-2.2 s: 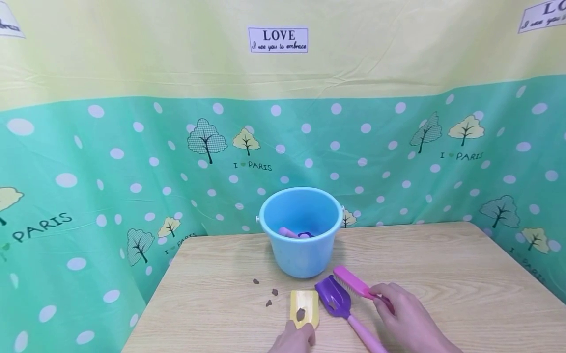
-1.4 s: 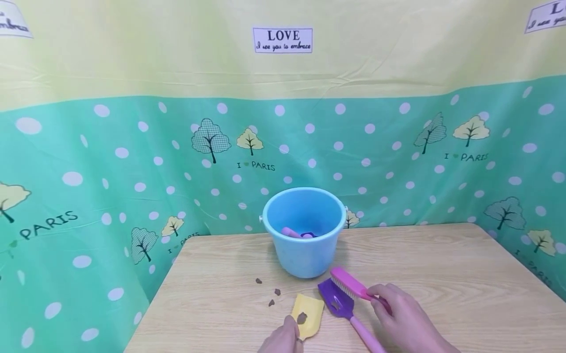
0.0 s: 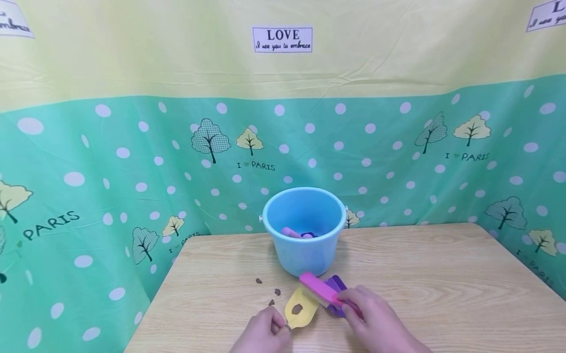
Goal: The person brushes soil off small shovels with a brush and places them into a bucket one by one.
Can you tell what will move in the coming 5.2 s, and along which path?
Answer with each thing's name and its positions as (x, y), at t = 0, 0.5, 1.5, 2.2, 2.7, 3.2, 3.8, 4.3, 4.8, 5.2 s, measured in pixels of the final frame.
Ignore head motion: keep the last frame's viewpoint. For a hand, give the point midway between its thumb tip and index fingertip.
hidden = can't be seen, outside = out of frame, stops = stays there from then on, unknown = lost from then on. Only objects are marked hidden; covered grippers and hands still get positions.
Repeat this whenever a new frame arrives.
yellow shovel with wooden handle: (302, 307) (296, 312) (293, 298) (285, 314) (286, 316) (286, 316) (289, 307) (284, 318) stops
pink brush: (320, 289) (302, 299) (294, 309) (296, 304) (300, 301) (303, 290) (289, 318) (298, 305) (306, 293) (297, 297)
larger brown soil clump: (297, 309) (291, 309) hidden hidden hidden (290, 300) (291, 296) (293, 292) hidden hidden
left hand: (283, 337) (279, 335) (273, 334) (268, 338) (267, 343) stops
right hand: (336, 308) (317, 318) (310, 328) (310, 325) (315, 319) (318, 310) (304, 335) (312, 325) (319, 314) (313, 318)

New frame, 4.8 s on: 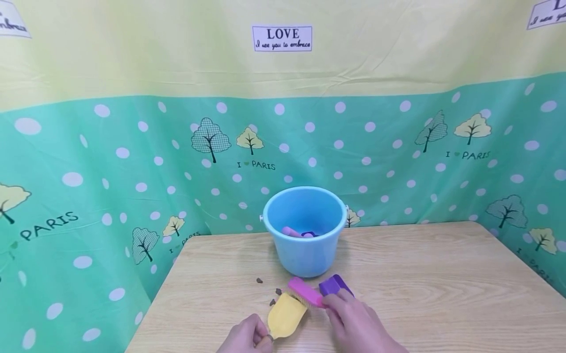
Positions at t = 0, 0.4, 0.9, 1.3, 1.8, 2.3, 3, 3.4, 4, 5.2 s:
yellow shovel with wooden handle: (287, 315) (286, 316) (291, 303) (286, 317) (287, 316) (284, 313) (282, 305) (285, 312) (288, 317) (291, 310)
pink brush: (307, 292) (298, 297) (291, 314) (298, 303) (305, 296) (312, 284) (311, 282) (303, 288) (290, 302) (310, 291)
right hand: (320, 314) (314, 317) (307, 332) (312, 323) (319, 315) (327, 304) (329, 303) (320, 310) (309, 321) (323, 315)

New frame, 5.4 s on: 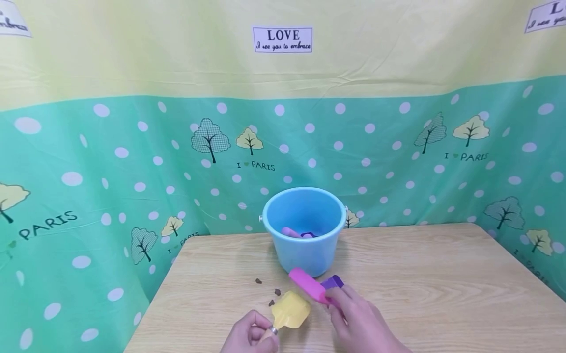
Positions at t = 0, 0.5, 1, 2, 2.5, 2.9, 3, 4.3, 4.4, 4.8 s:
yellow shovel with wooden handle: (290, 311) (296, 303) (291, 316) (289, 317) (291, 316) (291, 312) (291, 312) (275, 287) (274, 284) (270, 270)
pink brush: (310, 285) (287, 311) (302, 296) (289, 305) (302, 296) (310, 291) (311, 291) (330, 283) (333, 283) (339, 282)
left hand: (271, 340) (273, 339) (274, 340) (274, 339) (275, 339) (273, 340) (273, 340) (255, 315) (255, 314) (251, 301)
right hand: (322, 309) (305, 328) (317, 319) (308, 324) (318, 317) (324, 312) (325, 312) (346, 299) (348, 298) (354, 296)

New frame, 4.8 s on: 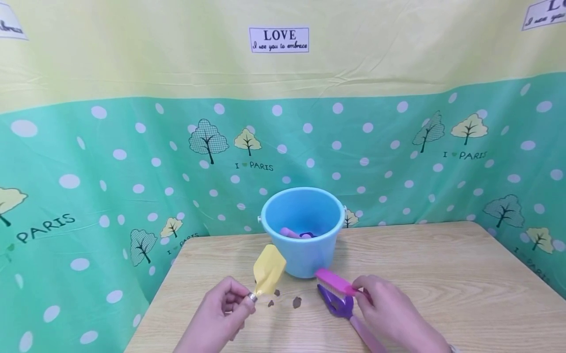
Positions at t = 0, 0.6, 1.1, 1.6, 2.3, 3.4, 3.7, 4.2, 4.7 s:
yellow shovel with wooden handle: (268, 271) (279, 241) (287, 222) (294, 212) (302, 220) (308, 231) stops
pink brush: (337, 282) (341, 280) (343, 278) (341, 279) (341, 279) (358, 266) (361, 264) (367, 260) (372, 257)
left hand: (249, 302) (259, 271) (268, 249) (275, 231) (291, 229) (299, 230) (301, 234) (298, 235) (293, 223)
right hand: (353, 296) (358, 293) (359, 292) (357, 293) (358, 292) (375, 279) (378, 277) (384, 273) (390, 270)

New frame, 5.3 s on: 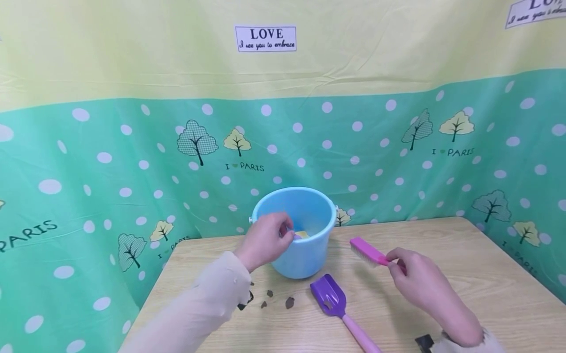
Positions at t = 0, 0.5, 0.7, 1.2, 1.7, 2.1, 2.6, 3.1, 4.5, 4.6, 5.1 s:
pink brush: (370, 252) (371, 250) (372, 250) (372, 250) (371, 251) (371, 252) (371, 252) (371, 252) (360, 258) (358, 260) (343, 269)
left hand: (290, 235) (303, 271) (317, 289) (344, 321) (359, 335) (363, 340) (352, 344) (337, 342) (317, 332) (316, 333) (310, 324)
right hand: (387, 264) (390, 263) (390, 263) (390, 263) (389, 263) (388, 264) (387, 265) (388, 265) (376, 271) (374, 274) (361, 285)

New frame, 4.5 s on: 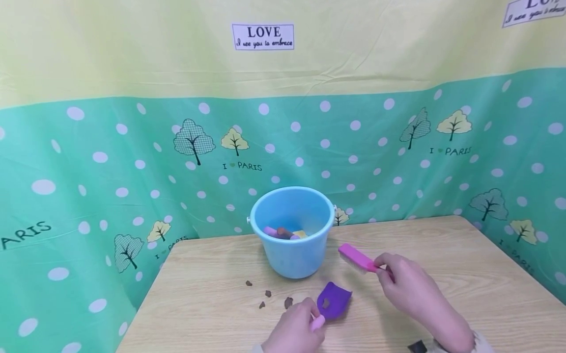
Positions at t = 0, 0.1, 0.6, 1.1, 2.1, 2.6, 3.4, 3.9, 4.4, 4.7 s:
purple shovel with pink handle: (333, 303) (333, 304) (324, 299) (317, 299) (303, 302) (302, 303) stops
pink brush: (358, 258) (356, 260) (341, 269) (327, 278) (312, 291) (309, 299) (321, 289) (319, 285) (310, 301) (320, 293)
small brown soil clump: (326, 303) (326, 304) (318, 299) (313, 299) hidden hidden (306, 296) (306, 295) hidden hidden
left hand: (316, 333) (314, 333) (308, 324) (301, 325) (290, 322) (289, 324) stops
right hand: (374, 271) (372, 273) (359, 284) (347, 293) (328, 308) (325, 315) (338, 301) (336, 299) (327, 316) (335, 307)

